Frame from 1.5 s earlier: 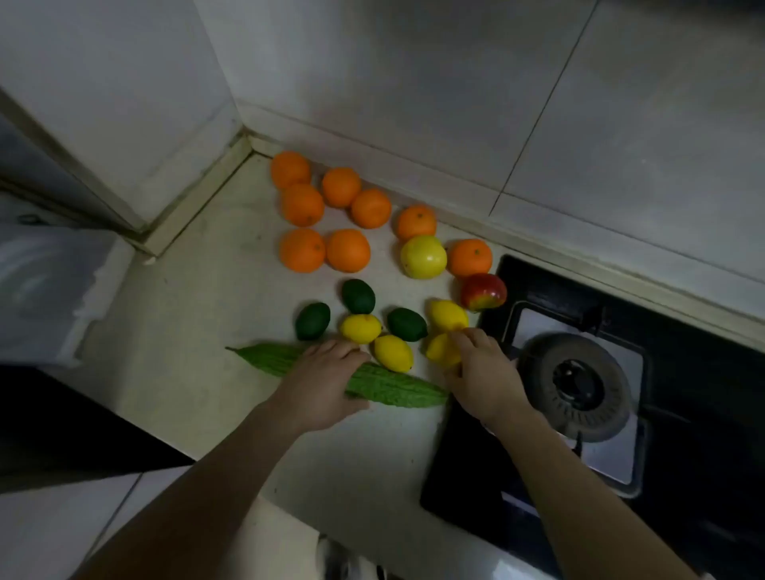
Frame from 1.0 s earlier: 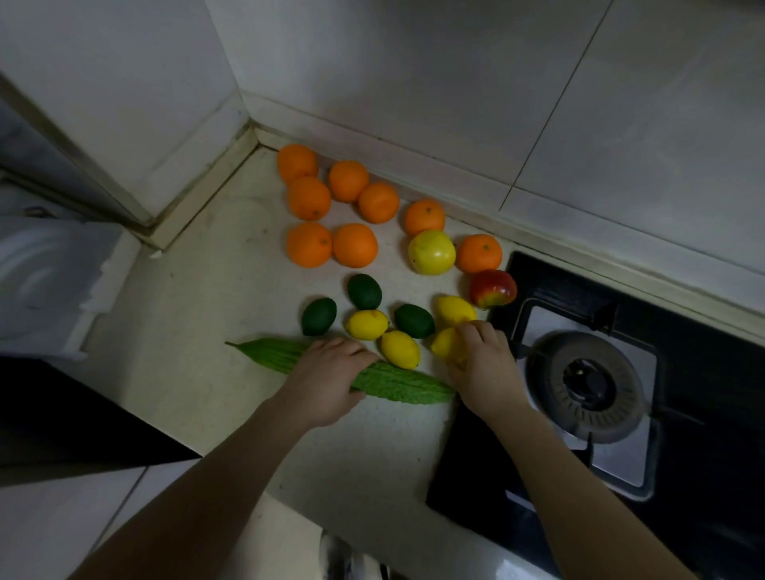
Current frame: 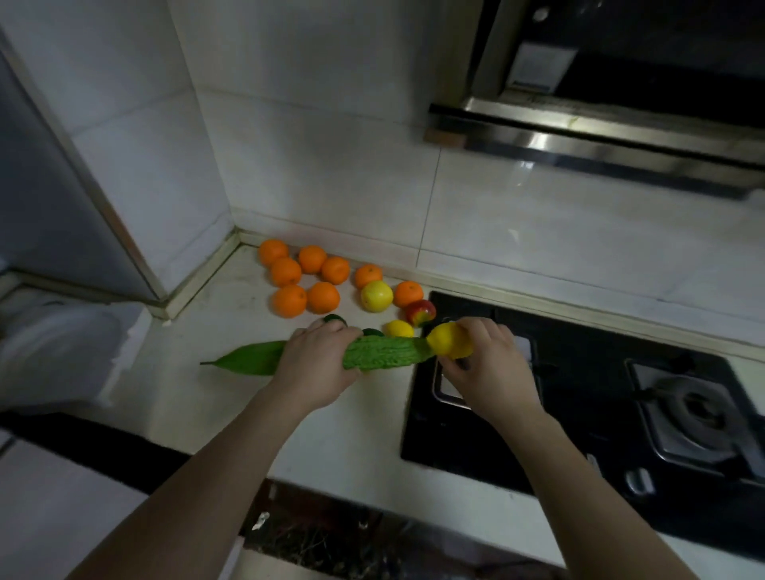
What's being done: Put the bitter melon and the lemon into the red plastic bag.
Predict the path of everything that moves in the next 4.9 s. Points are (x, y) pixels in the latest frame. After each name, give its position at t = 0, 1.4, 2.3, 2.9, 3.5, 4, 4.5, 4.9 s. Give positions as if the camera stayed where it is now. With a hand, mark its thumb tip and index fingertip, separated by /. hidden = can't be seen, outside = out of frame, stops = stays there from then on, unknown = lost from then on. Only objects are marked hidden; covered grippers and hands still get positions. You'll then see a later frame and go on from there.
green bitter melon: (323, 355) outside outside outside outside outside outside outside
yellow lemon: (449, 341) outside outside outside outside outside outside outside
left hand: (361, 371)/(363, 335) outside outside outside outside outside outside outside
right hand: (441, 355)/(455, 325) outside outside outside outside outside outside outside

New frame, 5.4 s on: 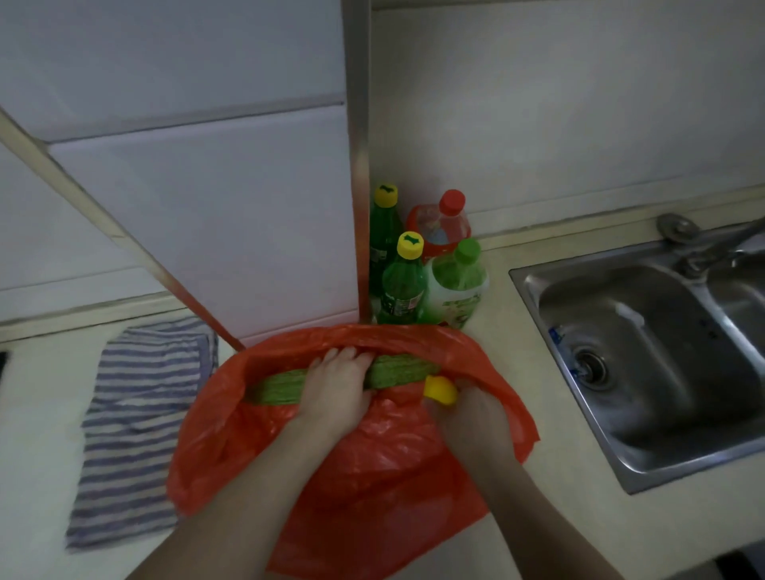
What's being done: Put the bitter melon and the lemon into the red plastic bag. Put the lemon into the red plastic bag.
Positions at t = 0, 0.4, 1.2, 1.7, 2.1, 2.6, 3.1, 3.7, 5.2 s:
left hand: (374, 386)/(373, 347) (379, 384)/(377, 343) (363, 389)/(370, 348) (363, 402)/(360, 349) (352, 446)/(340, 379) outside/(286, 503) outside unknown
right hand: (426, 396)/(448, 384) (425, 386)/(446, 376) (431, 396)/(456, 376) (431, 426)/(460, 391) (460, 475)/(488, 414) outside/(560, 481) outside unknown

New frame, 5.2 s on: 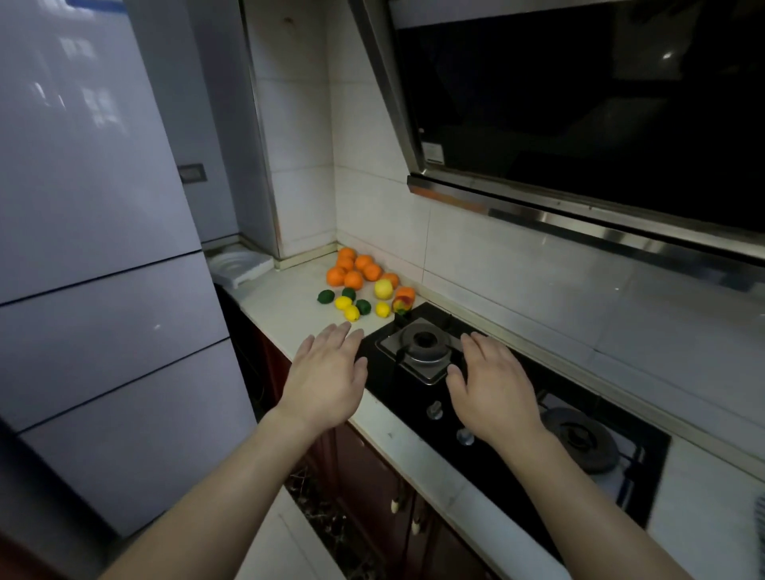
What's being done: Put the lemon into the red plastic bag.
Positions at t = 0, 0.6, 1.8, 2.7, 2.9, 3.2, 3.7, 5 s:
yellow lemon: (343, 303) (343, 303) (343, 303) (346, 302) (347, 303) (346, 299) (338, 266) (426, 329)
yellow lemon: (351, 313) (351, 313) (351, 313) (350, 311) (351, 312) (352, 308) (356, 276) (459, 366)
left hand: (364, 356)/(360, 326) (308, 279)/(306, 263) (315, 268)/(322, 260) (342, 305)/(350, 296) (341, 304)/(350, 298) (341, 300)/(348, 292) (334, 269)/(340, 259) (418, 337)/(436, 318)
right hand: (453, 365)/(466, 337) (372, 284)/(384, 276) (341, 277)/(358, 271) (345, 311)/(353, 306) (346, 312)/(354, 307) (347, 309)/(356, 302) (346, 278)/(358, 268) (438, 367)/(465, 356)

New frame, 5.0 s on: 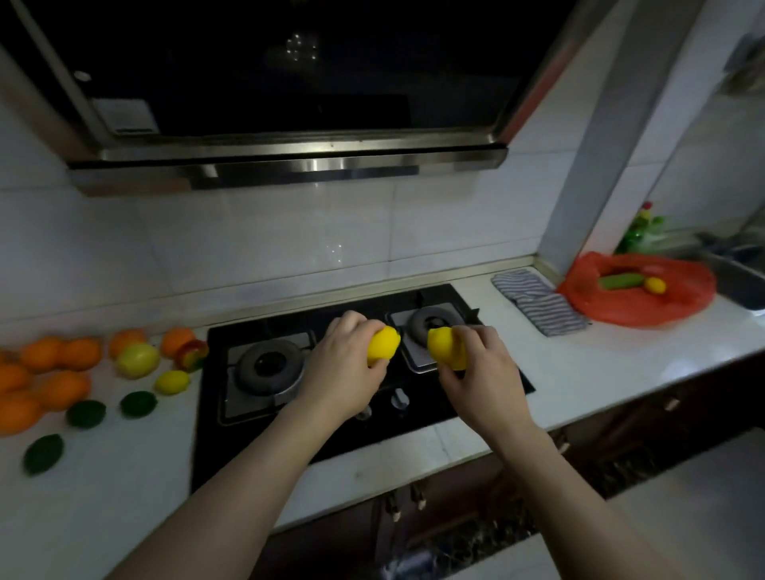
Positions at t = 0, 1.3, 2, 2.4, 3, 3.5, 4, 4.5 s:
yellow lemon: (382, 344) (678, 288) (748, 258) (739, 241) (719, 225) (665, 252) (642, 283) (634, 293)
yellow lemon: (446, 347) (757, 311) outside outside outside (693, 258) (660, 285) (651, 290)
left hand: (387, 359)/(383, 324) (683, 296)/(687, 274) (757, 263)/(759, 242) (746, 245)/(748, 226) (732, 226)/(721, 212) (679, 252)/(664, 243) (654, 280)/(638, 276) (645, 290)/(632, 286)
right hand: (440, 365)/(452, 334) (746, 326)/(762, 302) outside outside outside (694, 260)/(692, 254) (663, 287)/(662, 283) (658, 294)/(650, 287)

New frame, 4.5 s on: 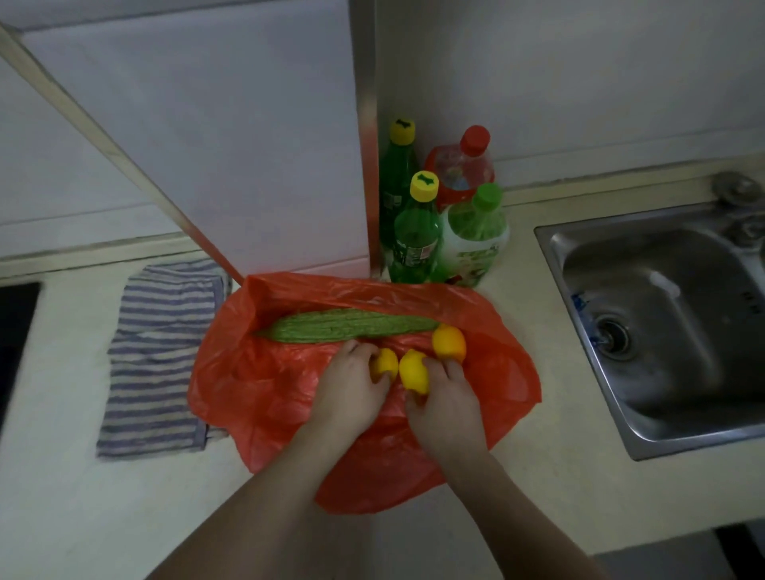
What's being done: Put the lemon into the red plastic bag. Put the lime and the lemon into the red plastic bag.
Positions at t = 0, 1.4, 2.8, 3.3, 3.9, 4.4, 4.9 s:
left hand: (391, 373)/(380, 352) (370, 373)/(369, 321) unknown

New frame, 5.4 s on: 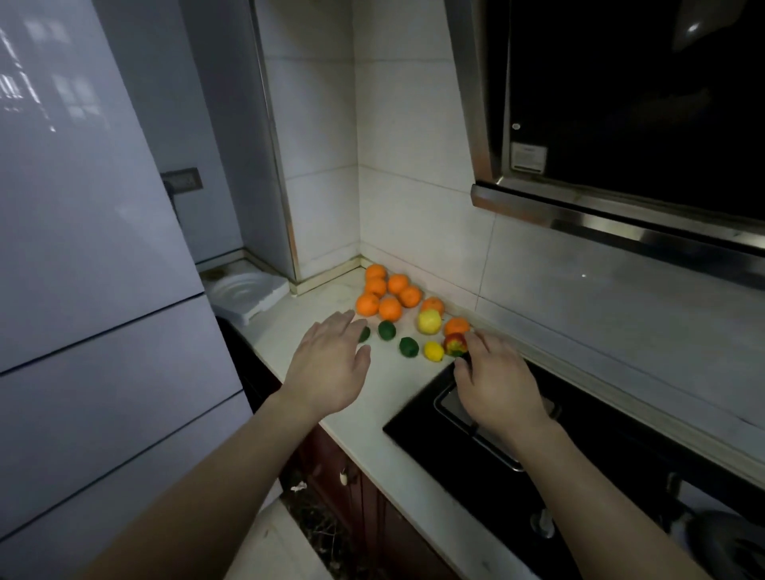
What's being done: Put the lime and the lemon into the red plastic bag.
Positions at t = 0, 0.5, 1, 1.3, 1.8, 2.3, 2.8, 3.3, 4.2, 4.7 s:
yellow lemon: (434, 350) (434, 350) (434, 350) (434, 350) (430, 349) (429, 349) (426, 330) (403, 324) (479, 473) outside
dark green lime: (363, 334) (363, 334) (363, 334) (363, 334) (364, 332) (366, 330) (364, 311) (339, 301) (392, 392) (576, 558)
left hand: (366, 345)/(364, 318) (354, 302)/(353, 284) (341, 294)/(344, 280) (356, 313)/(357, 297) (368, 334)/(369, 317) (368, 332)/(371, 321) (366, 315)/(369, 302) (339, 309)/(347, 291) (390, 408)/(412, 372) outside/(621, 541)
right hand: (461, 361)/(469, 342) (429, 309)/(439, 302) (399, 317)/(414, 311) (410, 333)/(425, 321) (423, 346)/(431, 334) (425, 351)/(428, 341) (417, 335)/(423, 319) (388, 330)/(399, 306) (448, 476)/(486, 445) outside

